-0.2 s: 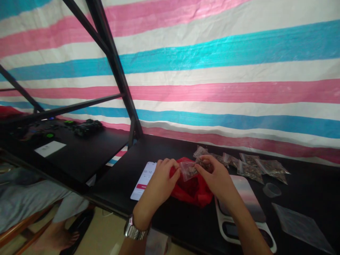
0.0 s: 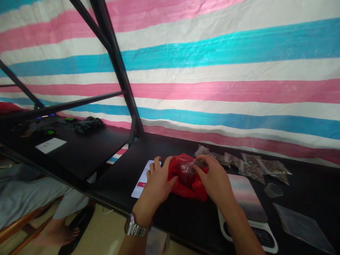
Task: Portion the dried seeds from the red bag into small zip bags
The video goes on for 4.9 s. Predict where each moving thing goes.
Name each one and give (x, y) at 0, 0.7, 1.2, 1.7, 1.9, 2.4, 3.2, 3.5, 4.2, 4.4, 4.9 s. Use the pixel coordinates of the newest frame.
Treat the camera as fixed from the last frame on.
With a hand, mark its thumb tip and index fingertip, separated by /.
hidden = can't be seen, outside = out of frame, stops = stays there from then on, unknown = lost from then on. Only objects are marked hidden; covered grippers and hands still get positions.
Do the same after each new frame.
small clear zip bag of seeds: (191, 168) (188, 173) (188, 173) (189, 172) (192, 168) (197, 167) (296, 216) (295, 214) (306, 208) (238, 169) (183, 162)
left hand: (172, 174)/(172, 157) (177, 176)/(179, 157) (180, 166)/(184, 166) (184, 167)/(191, 163) (182, 166)/(188, 165) (177, 170)/(177, 158) (170, 191)/(172, 193) (172, 193)/(173, 197) (188, 191)/(192, 191) (207, 170)/(213, 187) (183, 157)/(187, 155)
right hand: (196, 165)/(195, 159) (195, 165)/(187, 162) (194, 168)/(184, 165) (196, 162)/(191, 162) (200, 160)/(196, 160) (208, 163)/(206, 160) (310, 214)/(300, 196) (296, 218)/(298, 214) (302, 208)/(303, 208) (246, 182)/(241, 184) (189, 169)/(180, 167)

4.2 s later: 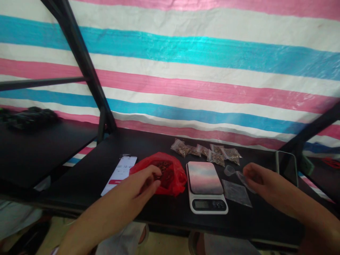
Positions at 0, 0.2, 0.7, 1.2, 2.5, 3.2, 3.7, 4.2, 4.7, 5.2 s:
small clear zip bag of seeds: (244, 179) (201, 156) (156, 154) (249, 161) (229, 187) stops
small clear zip bag of seeds: (216, 158) (216, 158) (216, 158) (216, 158) (198, 147) (170, 165) (163, 164) (159, 166) (157, 163) (158, 162)
left hand: (160, 180)/(164, 179) (176, 159)/(182, 174) (157, 150)/(162, 149) (145, 139)/(151, 141) (164, 153)/(166, 153) (175, 161)/(171, 174) (162, 157)/(157, 168) (149, 160)/(154, 158) (154, 160)/(160, 161) (155, 159)/(160, 160)
right hand: (242, 180)/(243, 180) (207, 166)/(204, 168) (163, 161)/(155, 160) (248, 163)/(247, 164) (203, 144)/(206, 142) (164, 170)/(177, 162) (173, 152)/(173, 150) (169, 162)/(166, 154) (169, 160)/(163, 152) (169, 160)/(160, 152)

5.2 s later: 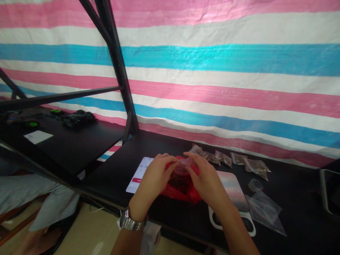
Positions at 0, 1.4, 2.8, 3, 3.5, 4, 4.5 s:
small clear zip bag of seeds: (182, 166) (272, 202) (271, 206) stops
small clear zip bag of seeds: (257, 166) (257, 166) hidden (220, 163) (205, 167) (197, 169) (197, 170)
left hand: (175, 163)/(181, 164) (177, 158)/(179, 158) (183, 161)/(187, 161) (198, 167)/(203, 168) (207, 166)/(198, 170) (202, 163)/(191, 173) (199, 164)/(190, 175)
right hand: (189, 165)/(181, 156) (277, 196)/(271, 189) unknown

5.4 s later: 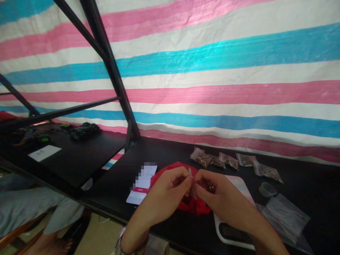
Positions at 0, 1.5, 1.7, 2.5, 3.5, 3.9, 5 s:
small clear zip bag of seeds: (191, 183) (186, 178) (183, 179) (185, 173) (187, 179) (224, 158) (289, 213)
small clear zip bag of seeds: (268, 172) (268, 172) (268, 172) (268, 172) (268, 172) (265, 172) (260, 170)
left hand: (195, 176)/(192, 190) (165, 184)/(168, 169) (169, 179)/(176, 171) (167, 168)/(169, 160) (181, 165)/(190, 168) (185, 162)/(188, 152) (207, 186)/(215, 190)
right hand: (192, 185)/(194, 194) (188, 176)/(183, 171) (188, 175)/(180, 173) (193, 171)/(187, 161) (200, 176)/(189, 160) (239, 156)/(239, 145) (252, 168)/(254, 175)

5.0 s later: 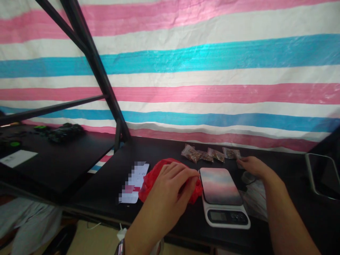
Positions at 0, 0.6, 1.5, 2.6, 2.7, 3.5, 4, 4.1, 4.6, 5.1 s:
small clear zip bag of seeds: (242, 162) (245, 160) (197, 176) (177, 165) (172, 166) (177, 171) (170, 172) (170, 172) (167, 172) (168, 168)
left hand: (194, 178)/(202, 180) (183, 173)/(191, 175) (198, 171)/(198, 180) (174, 173)/(172, 178) (168, 166)/(163, 174) (169, 169)/(174, 163) (165, 167)/(174, 166) (164, 167)/(174, 165) (162, 170)/(171, 174) (166, 164)/(173, 165)
right hand: (236, 161)/(237, 167) (244, 158)/(245, 159) (194, 173)/(197, 164) (188, 161)/(190, 152) (183, 162)/(184, 154) (182, 173)/(174, 167) (183, 168)/(174, 169) (182, 168)/(174, 169) (178, 168)/(169, 164) (179, 169)/(173, 158)

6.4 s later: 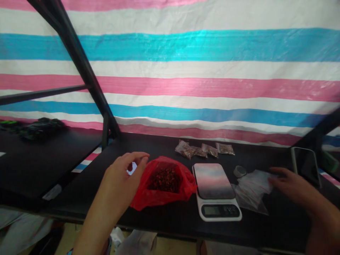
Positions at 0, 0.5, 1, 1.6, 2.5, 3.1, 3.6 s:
small clear zip bag of seeds: (210, 150) (210, 150) (210, 150) (203, 149) (178, 164) (178, 168) (169, 165)
left hand: (147, 159)/(149, 158) (154, 160)/(155, 161) (164, 161)/(166, 164) (177, 158)/(178, 161) (186, 157)/(179, 170) (173, 161)/(166, 172) (147, 164)/(152, 163)
right hand: (268, 173)/(269, 170) (251, 176)/(249, 177) (204, 155)/(203, 156) (206, 155)/(200, 153) (184, 164)/(181, 169) (183, 151)/(181, 150) (171, 164)/(170, 157)

